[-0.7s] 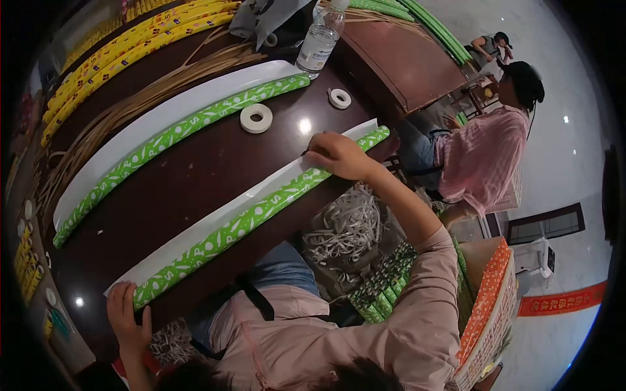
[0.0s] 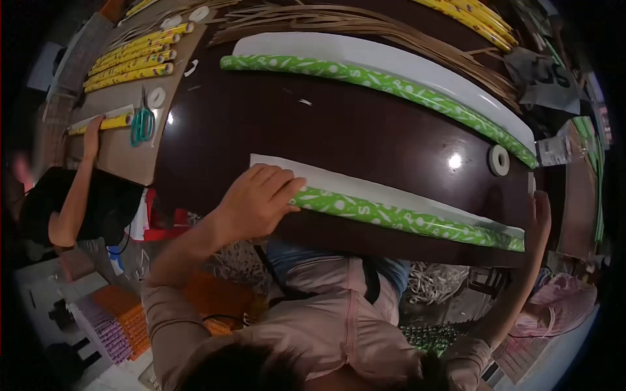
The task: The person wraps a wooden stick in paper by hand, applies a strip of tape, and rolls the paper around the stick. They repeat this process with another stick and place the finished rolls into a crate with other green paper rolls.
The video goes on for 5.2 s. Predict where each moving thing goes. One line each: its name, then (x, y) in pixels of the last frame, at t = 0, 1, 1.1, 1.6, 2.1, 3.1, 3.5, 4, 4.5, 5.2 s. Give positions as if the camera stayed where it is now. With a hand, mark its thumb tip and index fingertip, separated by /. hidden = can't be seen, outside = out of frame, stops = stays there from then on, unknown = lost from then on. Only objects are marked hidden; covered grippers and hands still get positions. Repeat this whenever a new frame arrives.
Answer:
small white tape roll: (531, 184) (280, 157) (283, 157) (288, 160) (300, 162) (311, 169) (312, 169) (313, 169) (313, 169) hidden
green patterned paper roll: (396, 213) (362, 202) (357, 198) (360, 195) (360, 195) (356, 193) (357, 194) (356, 194) (356, 195) (364, 198)
left hand: (290, 208)/(301, 181) (294, 211)/(286, 174) (285, 199)/(273, 158) (274, 187)/(274, 178) (260, 165)/(247, 138) (253, 159)/(240, 131) (255, 159)/(244, 129) (255, 159)/(244, 131) (254, 158)/(245, 130) (293, 199)/(291, 170)
right hand: (527, 198)/(528, 197) (302, 162)/(306, 172) (296, 171)/(300, 169) (289, 192)/(293, 169) (297, 187)/(303, 166) (313, 178)/(306, 170) stops

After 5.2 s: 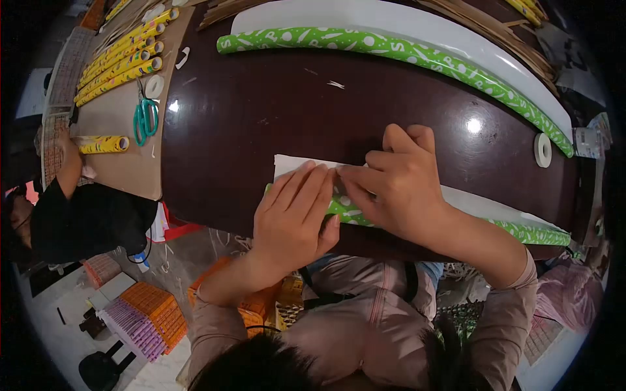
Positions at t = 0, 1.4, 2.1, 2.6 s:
green patterned paper roll: (421, 211) (449, 219) stops
left hand: (333, 212)/(328, 176) (333, 210)/(336, 173) (336, 208)/(337, 172) (434, 228)/(433, 190)
right hand: (357, 182)/(352, 174) (488, 201)/(503, 205) stops

